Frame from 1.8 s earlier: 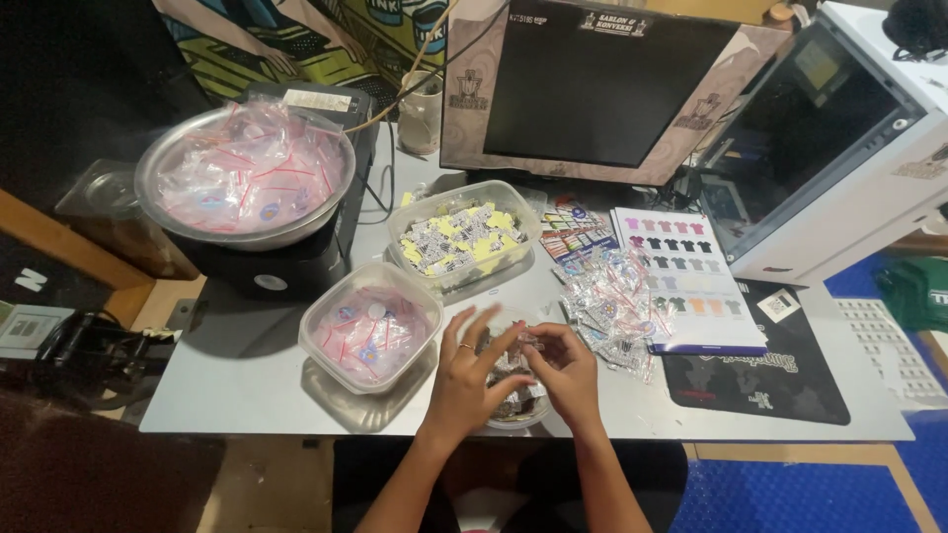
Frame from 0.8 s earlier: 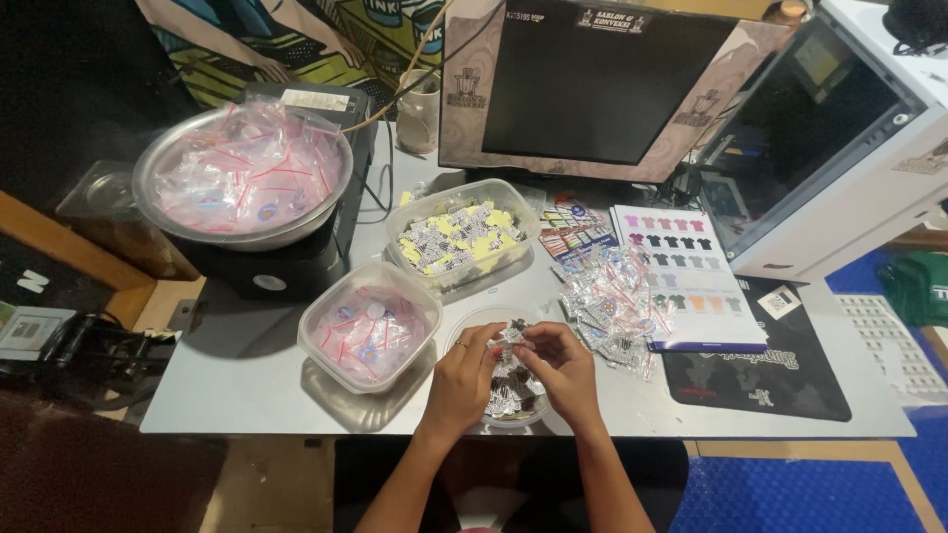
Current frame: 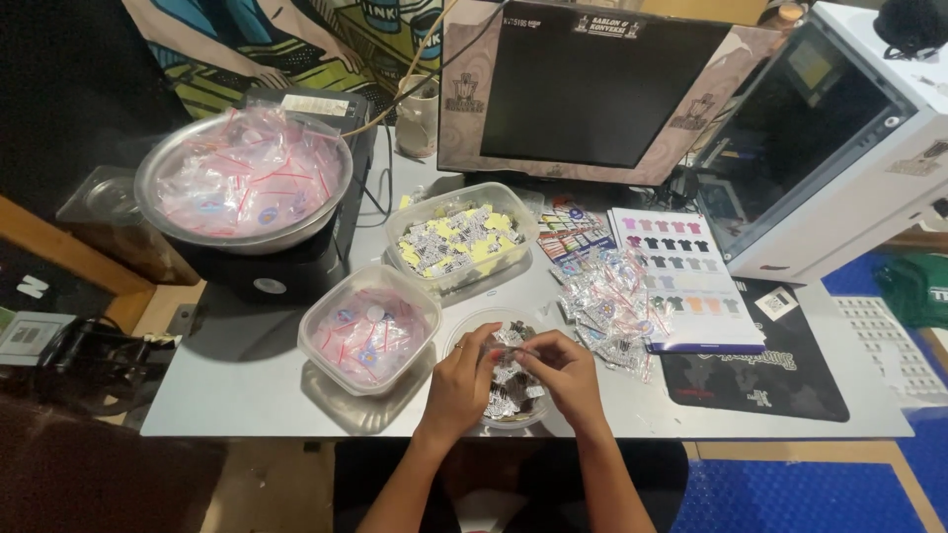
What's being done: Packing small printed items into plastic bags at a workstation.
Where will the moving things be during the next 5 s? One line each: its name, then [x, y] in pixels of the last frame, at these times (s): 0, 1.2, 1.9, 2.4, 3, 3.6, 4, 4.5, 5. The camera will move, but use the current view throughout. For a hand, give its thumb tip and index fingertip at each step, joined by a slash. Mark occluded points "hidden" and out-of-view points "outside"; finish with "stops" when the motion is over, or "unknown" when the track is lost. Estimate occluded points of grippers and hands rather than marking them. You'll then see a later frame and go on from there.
left hand: [493, 352]/[498, 327] [489, 345]/[487, 324] [485, 350]/[484, 345] [492, 348]/[493, 331] [488, 349]/[490, 328] [526, 379]/[533, 343] [522, 378]/[524, 342] [511, 366]/[487, 325] [516, 367]/[491, 326]
right hand: [512, 359]/[518, 346] [520, 351]/[523, 342] [519, 356]/[522, 344] [515, 363]/[517, 351] [513, 363]/[517, 349] [523, 359]/[520, 341] [519, 359]/[520, 342] [498, 384]/[509, 377] [511, 370]/[510, 366]

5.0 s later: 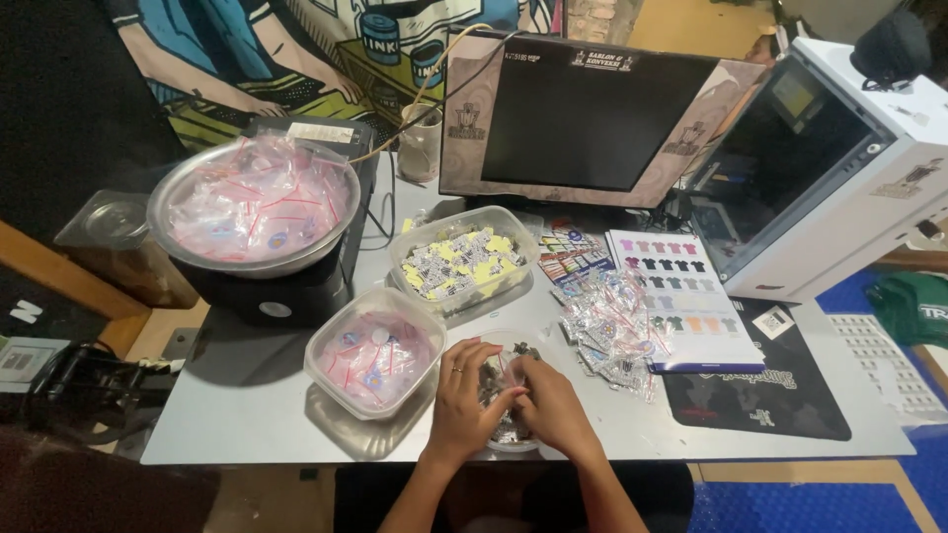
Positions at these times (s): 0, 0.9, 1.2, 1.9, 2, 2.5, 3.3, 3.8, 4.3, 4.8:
small clear zip bag: [504, 372] [519, 367] [522, 369] [520, 373] [520, 373] [523, 375] [510, 373] stops
left hand: [523, 390]/[498, 348] [521, 383]/[509, 348] [523, 384]/[513, 347] [524, 393]/[522, 355] [524, 394]/[524, 357] [523, 401]/[538, 360] [492, 368]/[489, 336] [492, 372]/[490, 345] [504, 378]/[502, 349] [516, 384]/[495, 345]
right hand: [518, 392]/[516, 388] [542, 358]/[541, 349] [535, 362]/[544, 340] [524, 372]/[537, 358] [523, 376]/[539, 357] [521, 379]/[539, 354] [527, 373]/[543, 353] [526, 371]/[543, 356] [521, 379]/[530, 365] [523, 377]/[527, 368]

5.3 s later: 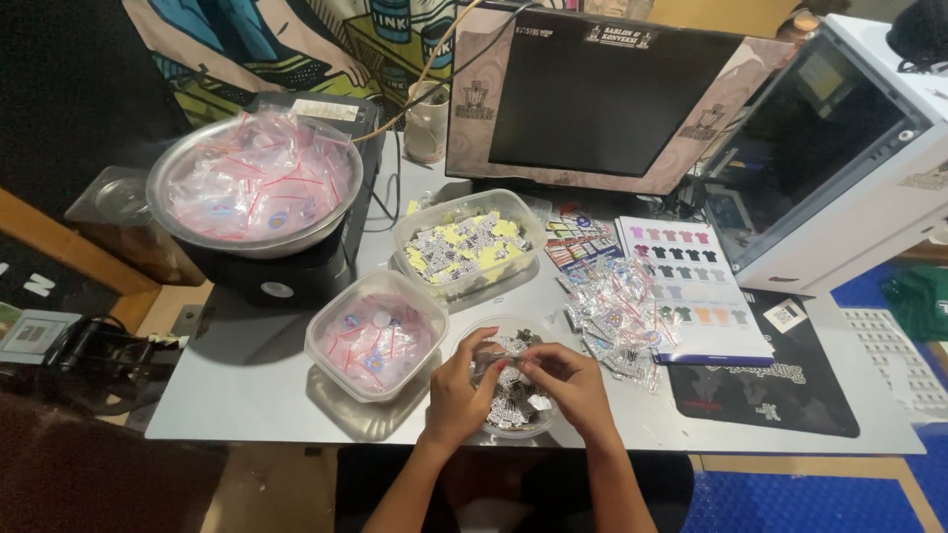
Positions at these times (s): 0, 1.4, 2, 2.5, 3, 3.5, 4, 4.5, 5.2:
left hand: [502, 364]/[494, 332] [489, 355]/[487, 347] [493, 355]/[488, 344] [484, 352]/[492, 340] [502, 360]/[486, 342] [499, 359]/[488, 332] [495, 355]/[498, 342] [501, 359]/[500, 346] [502, 359]/[498, 344]

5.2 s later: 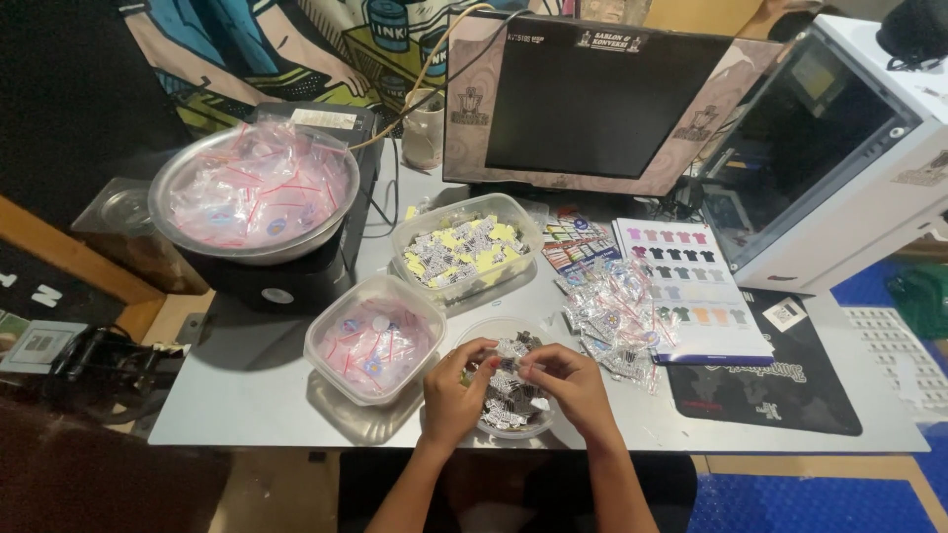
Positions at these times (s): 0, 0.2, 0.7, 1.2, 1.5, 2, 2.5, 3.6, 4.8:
left hand: [498, 361]/[495, 346] [504, 362]/[505, 336] [525, 388]/[527, 352] [498, 376]/[480, 332] [501, 374]/[482, 333] [513, 376]/[487, 339] [520, 377]/[504, 338] [523, 381]/[514, 347] [518, 388]/[525, 352]
right hand: [520, 374]/[522, 365] [519, 369]/[520, 364] [521, 369]/[522, 362] [495, 379]/[496, 354] [495, 385]/[495, 369] [506, 363]/[513, 366] [543, 348]/[544, 339] [526, 364]/[519, 360] [518, 368]/[526, 342]

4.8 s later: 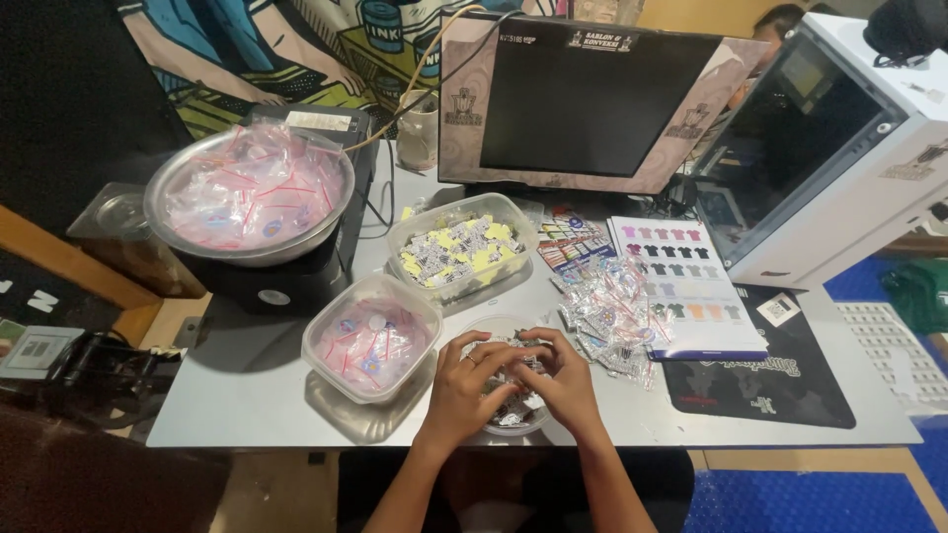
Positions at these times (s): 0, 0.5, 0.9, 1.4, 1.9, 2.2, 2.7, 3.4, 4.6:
left hand: [514, 386]/[521, 349] [524, 393]/[530, 352] [497, 363]/[504, 361] [497, 362]/[500, 359] [494, 358]/[489, 335] [498, 361]/[488, 343] [485, 354]/[477, 326] [482, 355]/[468, 326] [497, 360]/[487, 333]

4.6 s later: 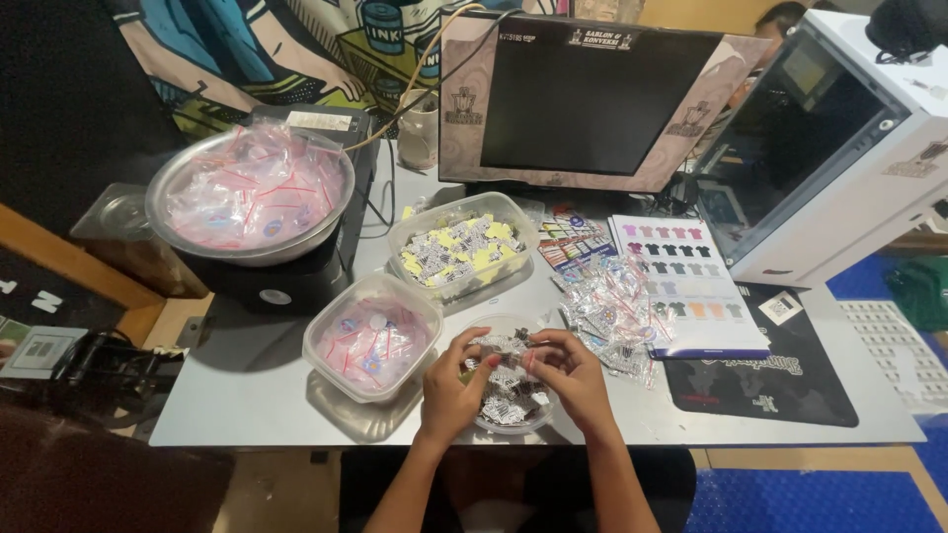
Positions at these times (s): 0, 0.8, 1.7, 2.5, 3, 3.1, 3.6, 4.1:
small clear zip bag: [508, 355] [515, 355] [508, 364] [508, 368] [508, 369] [508, 369] [538, 346] [619, 290]
left hand: [497, 359]/[487, 332] [491, 356]/[488, 352] [500, 362]/[500, 358] [502, 363]/[499, 363] [504, 362]/[500, 361] [505, 362]/[502, 362] [514, 370]/[502, 345] [512, 366]/[503, 349]
right hand: [526, 365]/[531, 342] [546, 342]/[536, 337] [515, 369]/[519, 350] [525, 372]/[526, 368] [511, 372]/[519, 347] [512, 372]/[518, 350] [563, 337]/[568, 326] [629, 284]/[641, 267]

